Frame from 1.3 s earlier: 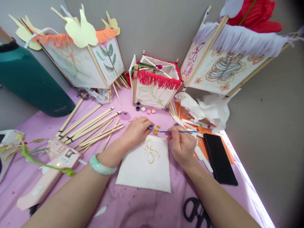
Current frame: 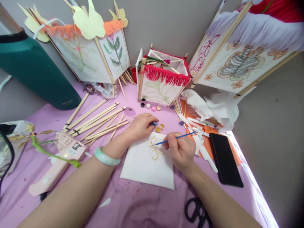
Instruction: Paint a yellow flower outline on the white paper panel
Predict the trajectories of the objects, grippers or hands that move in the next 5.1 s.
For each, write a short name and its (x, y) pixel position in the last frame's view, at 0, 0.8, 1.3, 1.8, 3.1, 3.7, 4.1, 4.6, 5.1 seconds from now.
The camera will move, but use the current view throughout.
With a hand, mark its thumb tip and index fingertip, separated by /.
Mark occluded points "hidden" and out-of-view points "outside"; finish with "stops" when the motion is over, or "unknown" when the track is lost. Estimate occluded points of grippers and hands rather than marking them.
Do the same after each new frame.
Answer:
thin blue paintbrush: (174, 139) (171, 139) (168, 140) (166, 141) (164, 142) (165, 142) (169, 139) (174, 138) (186, 129)
right hand: (169, 136)/(165, 146) (164, 138)/(162, 149) (162, 139)/(158, 148) (161, 140)/(156, 150) (160, 141)/(155, 148) (163, 140)/(159, 148) (165, 137)/(163, 148) (172, 135)/(166, 144) (183, 127)/(176, 130)

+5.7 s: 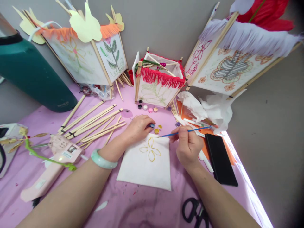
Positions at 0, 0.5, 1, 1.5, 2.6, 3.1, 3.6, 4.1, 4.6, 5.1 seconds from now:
thin blue paintbrush: (184, 132) (169, 139) (168, 139) (171, 138) (172, 139) (184, 133) (176, 132) (182, 132) (177, 142) (177, 139)
right hand: (180, 129)/(172, 134) (164, 137)/(161, 148) (163, 137)/(162, 149) (167, 136)/(162, 146) (167, 136)/(164, 149) (179, 131)/(171, 136) (174, 129)/(168, 133) (182, 129)/(175, 132) (180, 136)/(170, 142) (181, 133)/(173, 140)

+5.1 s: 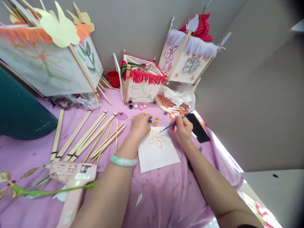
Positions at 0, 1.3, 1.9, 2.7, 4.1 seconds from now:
right hand: (178, 117)/(172, 124) (176, 119)/(170, 127) (173, 119)/(170, 128) (173, 120)/(170, 126) (171, 122)/(169, 129)

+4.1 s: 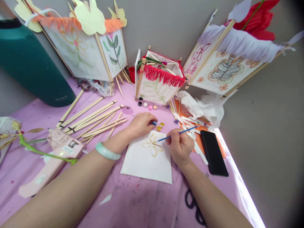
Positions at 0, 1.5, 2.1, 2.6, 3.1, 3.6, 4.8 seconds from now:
thin blue paintbrush: (176, 134) (173, 135) (170, 134) (168, 133) (167, 132) (165, 131) (177, 124)
left hand: (154, 125)/(157, 122) (154, 125)/(157, 121) (154, 125)/(158, 121) (157, 115)/(157, 120) (155, 110)/(157, 118) (155, 109)/(157, 118) (153, 125)/(156, 122)
right hand: (172, 131)/(168, 139) (169, 132)/(164, 140) (166, 132)/(161, 139) (164, 132)/(159, 138) (163, 130)/(158, 135) (163, 129)/(158, 133) (176, 122)/(171, 125)

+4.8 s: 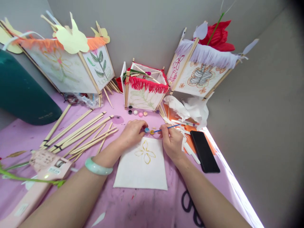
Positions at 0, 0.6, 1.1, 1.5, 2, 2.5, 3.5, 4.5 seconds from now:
thin blue paintbrush: (165, 129) (166, 129) (168, 127) (171, 129) (161, 137) (159, 138) (156, 138) (153, 138)
left hand: (144, 131)/(147, 129) (146, 132)/(149, 130) (146, 132)/(149, 130) (145, 130)/(146, 127) (144, 129)/(146, 126) (144, 129)/(146, 126) (142, 129)/(146, 125) (137, 129)/(145, 122)
right hand: (164, 127)/(160, 130) (161, 129)/(159, 130) (166, 125)/(162, 129) (169, 126)/(164, 130) (157, 135)/(155, 146) (155, 137)/(153, 146) (151, 137)/(149, 146) (149, 138)/(146, 145)

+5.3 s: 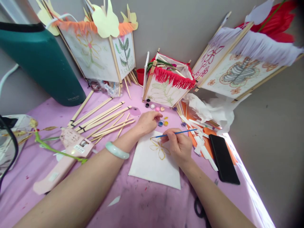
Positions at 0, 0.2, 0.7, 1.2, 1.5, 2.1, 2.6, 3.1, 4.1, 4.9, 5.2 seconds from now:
thin blue paintbrush: (173, 134) (173, 133) (174, 133) (176, 134) (177, 134) (192, 131) (193, 126) (189, 126) (184, 134) (181, 134) (180, 134)
left hand: (154, 121)/(162, 117) (154, 121)/(162, 117) (154, 121)/(162, 118) (155, 120)/(162, 118) (156, 120)/(162, 118) (160, 124)/(163, 119) stops
right hand: (169, 133)/(164, 136) (169, 132)/(164, 135) (170, 132)/(165, 136) (172, 133)/(167, 139) (173, 133)/(168, 140) (191, 129)/(181, 132) (194, 124)/(186, 124) (186, 125)/(179, 127) (181, 132)/(174, 140) (177, 133)/(171, 140) (175, 133)/(170, 138)

